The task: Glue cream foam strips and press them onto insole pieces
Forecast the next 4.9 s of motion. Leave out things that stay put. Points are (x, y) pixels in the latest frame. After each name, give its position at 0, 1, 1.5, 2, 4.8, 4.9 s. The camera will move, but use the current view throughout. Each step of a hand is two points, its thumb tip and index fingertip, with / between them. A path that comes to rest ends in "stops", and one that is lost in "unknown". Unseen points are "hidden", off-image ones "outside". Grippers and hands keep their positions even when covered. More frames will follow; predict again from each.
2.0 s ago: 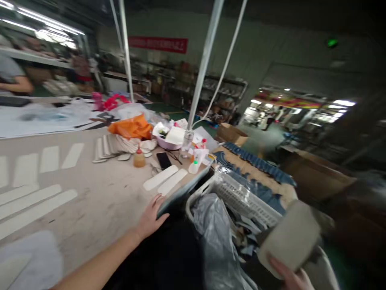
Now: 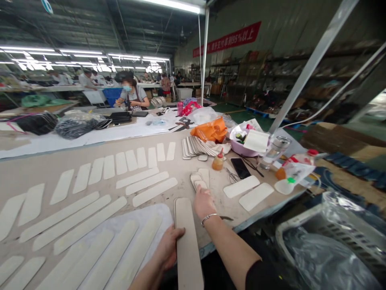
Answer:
stack of beige insole pieces: (188, 244) (207, 187) stops
beige insole piece: hidden hidden hidden (189, 233) (195, 239) (193, 236)
cream foam strip: (92, 223) (92, 223) (92, 223) (92, 223) (87, 223) (82, 223)

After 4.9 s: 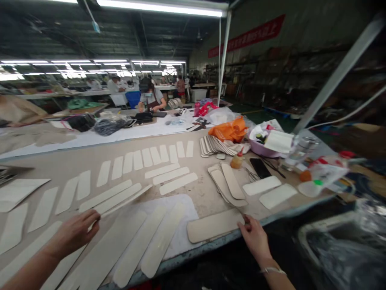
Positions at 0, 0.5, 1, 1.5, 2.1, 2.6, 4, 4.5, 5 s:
cream foam strip: (125, 201) (156, 216) (198, 237) (213, 230) (215, 225) stops
right hand: (241, 223)/(244, 217) (242, 222)/(241, 214) (235, 222)/(228, 220) (244, 219)/(244, 222) (239, 211)/(241, 213) stops

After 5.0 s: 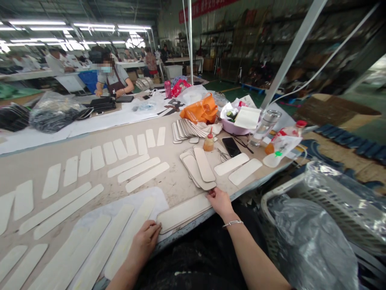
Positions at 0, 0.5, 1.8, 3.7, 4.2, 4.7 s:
beige insole piece: (185, 213) (185, 213) (187, 213) (187, 201) (172, 170) (197, 133)
cream foam strip: (185, 212) (186, 211) (189, 211) (188, 199) (172, 169) (197, 133)
right hand: (208, 195)/(210, 195) (208, 195)/(210, 195) (199, 214)/(202, 197) (197, 189)/(192, 191) unknown

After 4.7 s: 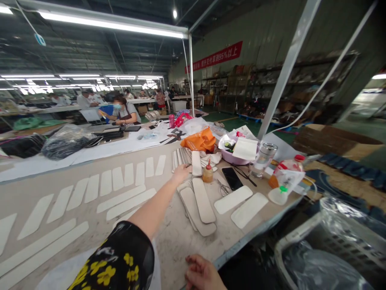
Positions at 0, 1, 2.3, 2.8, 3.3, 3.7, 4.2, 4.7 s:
beige insole piece: hidden (172, 259) (169, 272) (169, 272) (169, 272) (172, 272) stops
cream foam strip: (133, 216) (133, 216) (147, 243) (163, 289) (172, 267) (174, 266) (174, 268) (175, 269)
left hand: (195, 167)/(193, 170) (82, 280)/(89, 275) (103, 252)/(103, 255) outside (140, 274)/(137, 283) (144, 275)/(141, 282) stops
right hand: (183, 274)/(184, 263) outside (184, 260)/(188, 241) (207, 260)/(203, 264) (204, 244)/(208, 241) (203, 244)/(207, 243) (205, 248)/(209, 248) (205, 248)/(210, 249)

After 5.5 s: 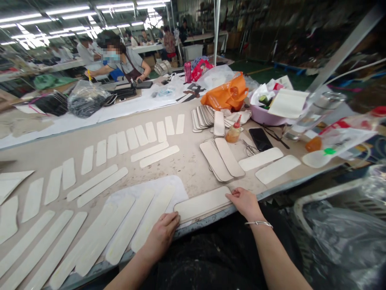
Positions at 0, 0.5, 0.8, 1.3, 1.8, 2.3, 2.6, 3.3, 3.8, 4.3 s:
left hand: (175, 225)/(182, 218) (174, 225)/(182, 219) (175, 225)/(182, 218) (174, 225)/(182, 218) (175, 219)/(178, 214) (177, 215)/(179, 208) (177, 215)/(180, 208) (175, 215)/(179, 207) (213, 236)/(208, 207) (192, 237)/(189, 210)
right hand: (228, 195)/(232, 197) (228, 194)/(232, 196) (229, 194)/(232, 196) (228, 195)/(232, 196) (227, 195)/(232, 196) (229, 194)/(232, 195) (216, 200)/(218, 190) (214, 206)/(218, 189) (212, 208)/(217, 190) (222, 196)/(228, 185)

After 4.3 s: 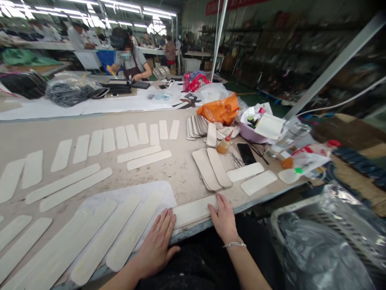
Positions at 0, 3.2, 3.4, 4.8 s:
beige insole piece: (193, 213) (211, 136) stops
cream foam strip: (193, 211) (211, 135) stops
beige insole piece: hidden (224, 182) (200, 207) (200, 201)
left hand: (178, 248)/(177, 218) (162, 227)/(164, 223) (165, 222)/(167, 213) unknown
right hand: (210, 205)/(217, 195) (230, 193)/(225, 189) (210, 236)/(204, 237) (226, 209)/(219, 203)

